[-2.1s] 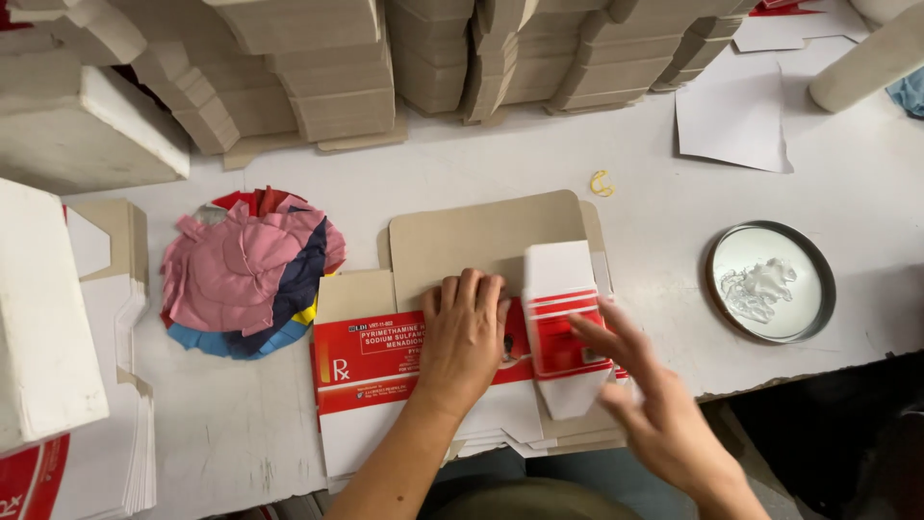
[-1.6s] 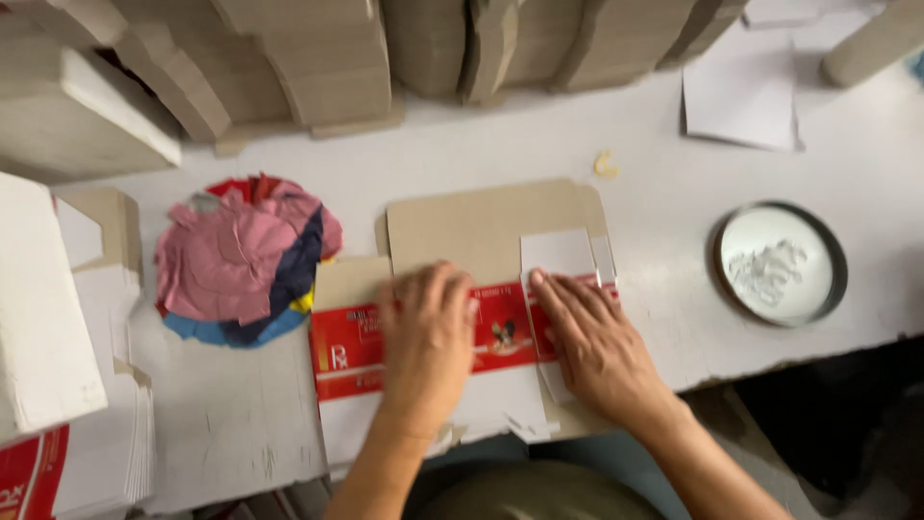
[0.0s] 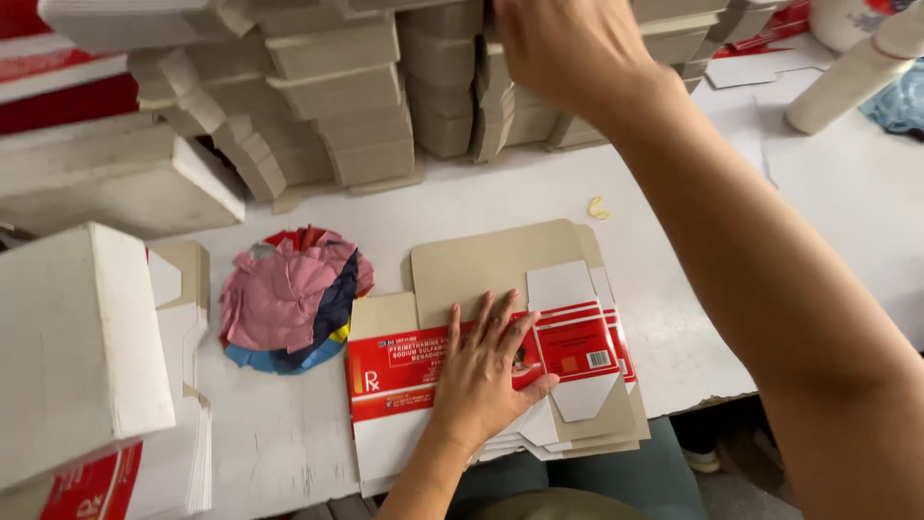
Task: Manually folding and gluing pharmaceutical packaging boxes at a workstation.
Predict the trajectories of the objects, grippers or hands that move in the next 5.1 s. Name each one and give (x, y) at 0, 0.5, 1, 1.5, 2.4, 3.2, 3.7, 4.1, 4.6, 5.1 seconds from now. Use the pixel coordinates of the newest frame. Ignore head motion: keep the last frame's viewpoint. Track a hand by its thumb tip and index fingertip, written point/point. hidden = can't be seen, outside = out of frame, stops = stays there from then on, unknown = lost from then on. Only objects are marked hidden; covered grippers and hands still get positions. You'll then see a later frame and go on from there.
red and white medicine carton: (491, 344) (489, 369) hidden hidden hidden hidden hidden hidden hidden hidden
red and white medicine carton: hidden (460, 182) (512, 334) (515, 341) (515, 337) (514, 337) (512, 331) (512, 334) stops
left hand: (559, 383)/(529, 312) (547, 383)/(517, 338) (356, 372)/(346, 341) (445, 346)/(433, 311) (462, 378)/(428, 308) (529, 319)/(506, 307) (530, 320)/(508, 306) (532, 323)/(508, 306) stops
right hand: (512, 27)/(513, 8) (569, 307)/(534, 263) (551, 379)/(566, 301) (548, 398)/(565, 309) (552, 407)/(570, 304) (665, 268)/(718, 188) (743, 318)/(791, 277) (738, 346)/(763, 298) (736, 344)/(761, 305) (716, 346)/(742, 318)

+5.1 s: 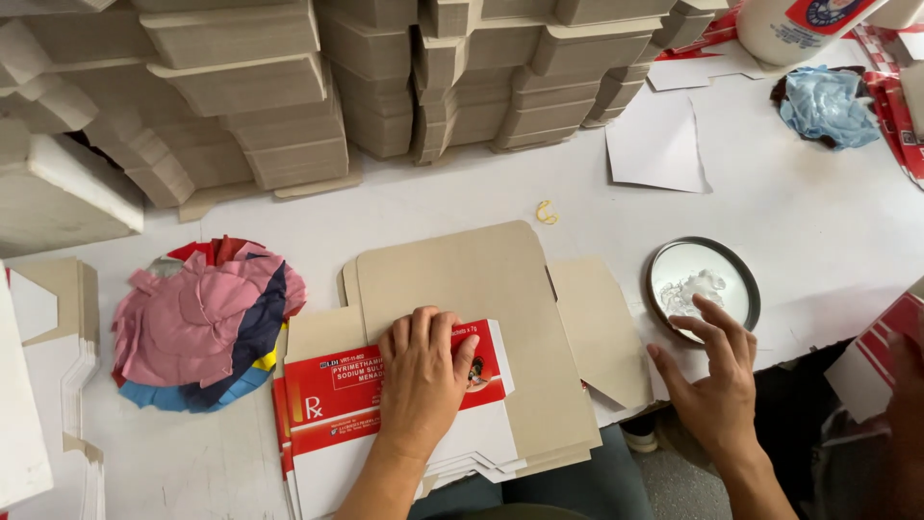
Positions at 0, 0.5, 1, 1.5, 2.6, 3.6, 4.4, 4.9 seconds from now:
red and white medicine carton: (459, 354) (460, 354) (455, 356) (452, 358) (454, 355) (431, 358) (432, 353) (427, 361)
left hand: (477, 341)/(451, 322) (477, 341)/(453, 323) (471, 340)/(454, 326) (472, 341)/(454, 326) (473, 338)/(454, 326) (466, 342)/(455, 332) (486, 356)/(456, 324) (513, 400)/(483, 326)
right hand: (653, 352)/(676, 323) (619, 351)/(640, 316) (521, 360)/(503, 332) (519, 356)/(492, 325) (556, 428)/(517, 395) (523, 354)/(505, 306) (485, 427)/(507, 302) (512, 361)/(506, 281)

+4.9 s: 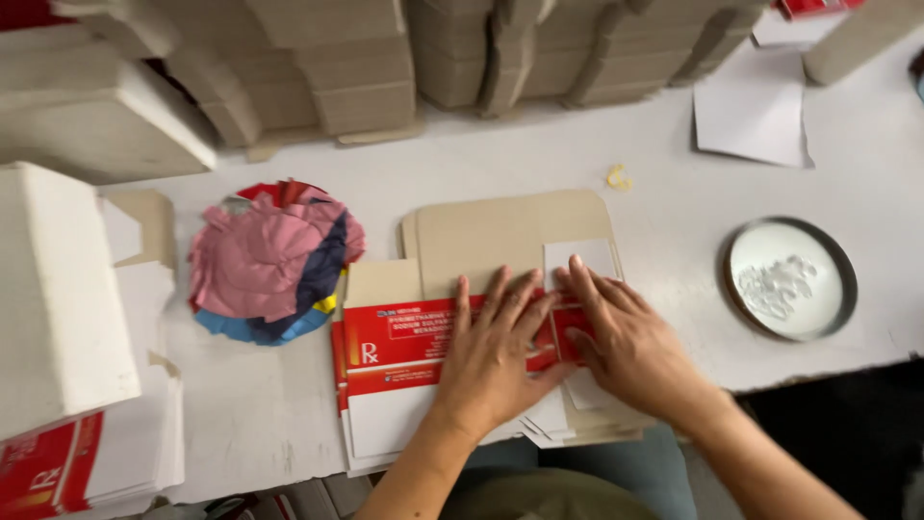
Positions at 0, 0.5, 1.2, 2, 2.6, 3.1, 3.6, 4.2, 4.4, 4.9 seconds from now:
red and white medicine carton: hidden hidden (525, 315) (524, 313) (508, 324) (513, 318) (517, 313) (522, 320) stops
left hand: (572, 369)/(548, 292) (572, 369)/(546, 289) (424, 312)/(412, 261) (448, 340)/(416, 287) (513, 301)/(507, 268) (542, 298)/(515, 290) (546, 298)/(522, 288) (547, 299)/(536, 284) stops

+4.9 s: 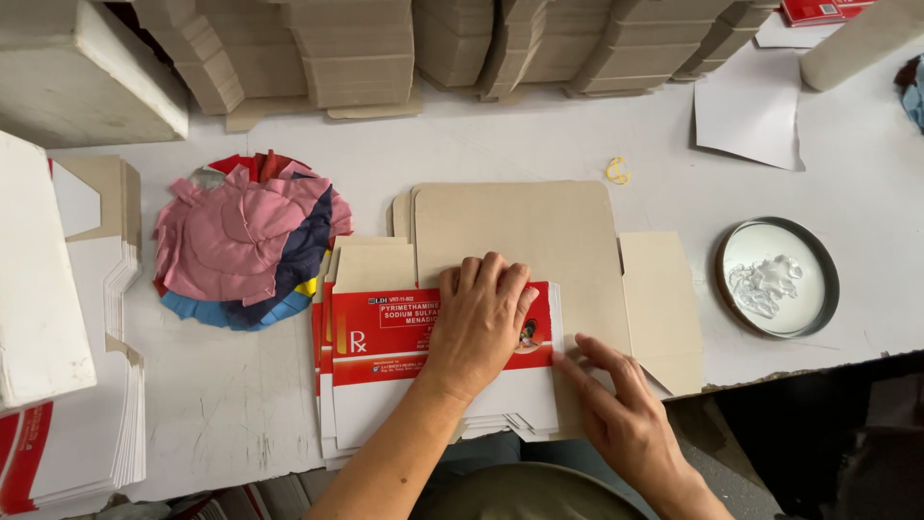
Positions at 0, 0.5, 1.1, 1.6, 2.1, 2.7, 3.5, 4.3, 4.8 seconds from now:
red and white medicine carton: (505, 315) (508, 315) (485, 316) (482, 312) (485, 314) (490, 317) hidden hidden hidden
left hand: (535, 293)/(522, 275) (537, 294)/(523, 280) (528, 295)/(518, 285) (550, 313)/(521, 280) (556, 328)/(538, 281) (573, 365)/(554, 271) (469, 304)/(455, 245) (420, 315)/(388, 257) (493, 284)/(484, 252)
right hand: (591, 388)/(561, 354) (624, 389)/(605, 363) (580, 345)/(591, 289) (557, 346)/(577, 276) (536, 387)/(578, 281) outside (574, 355)/(598, 278) (545, 374)/(579, 270) (540, 378)/(577, 274)

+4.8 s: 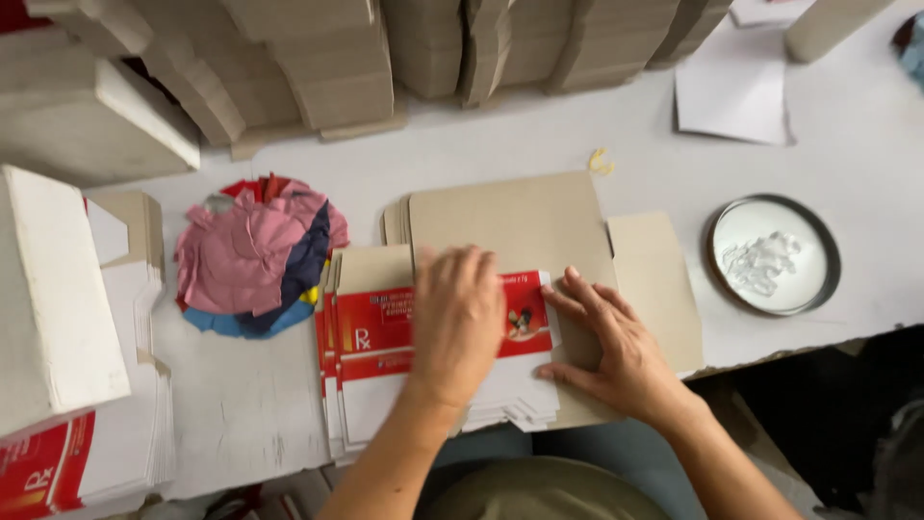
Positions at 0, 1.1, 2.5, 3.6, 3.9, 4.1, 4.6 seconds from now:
left hand: (489, 286)/(479, 256) (531, 286)/(513, 270) (526, 287)/(507, 278) (532, 286)/(514, 276) stops
right hand: (542, 374)/(567, 271) (554, 353)/(549, 302) (736, 328)/(773, 286) (657, 327)/(665, 299) (576, 320)/(550, 285) (576, 320)/(546, 281) (602, 391)/(558, 350)

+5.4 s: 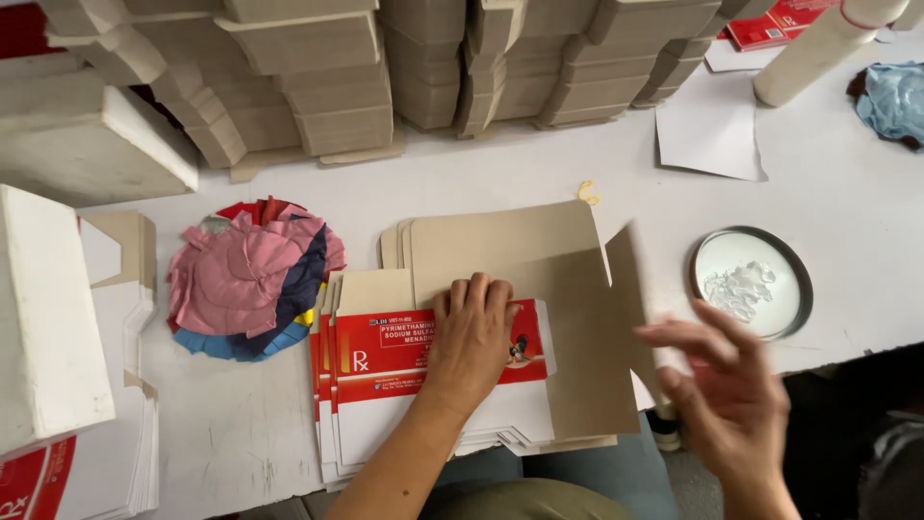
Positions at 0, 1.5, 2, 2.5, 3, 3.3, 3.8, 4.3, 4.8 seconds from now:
red and white medicine carton: (494, 332) (477, 321) (476, 323) (471, 331) (486, 329) (482, 329) hidden hidden hidden
red and white medicine carton: hidden hidden hidden hidden outside outside (495, 318) (493, 331) (495, 322)
left hand: (517, 308)/(505, 295) (450, 348)/(397, 285) (452, 351)/(399, 284) (542, 355)/(526, 289) (556, 367)/(530, 289) (556, 360)/(528, 286) (449, 324)/(431, 270) (321, 305)/(312, 270) (438, 341)/(390, 279)
right hand: (665, 360)/(698, 300) (516, 386)/(551, 272) (515, 393)/(551, 271) (548, 336)/(554, 273) outside (521, 48)/outside (555, 362)/(564, 287) (538, 377)/(553, 300) (532, 399)/(559, 293)

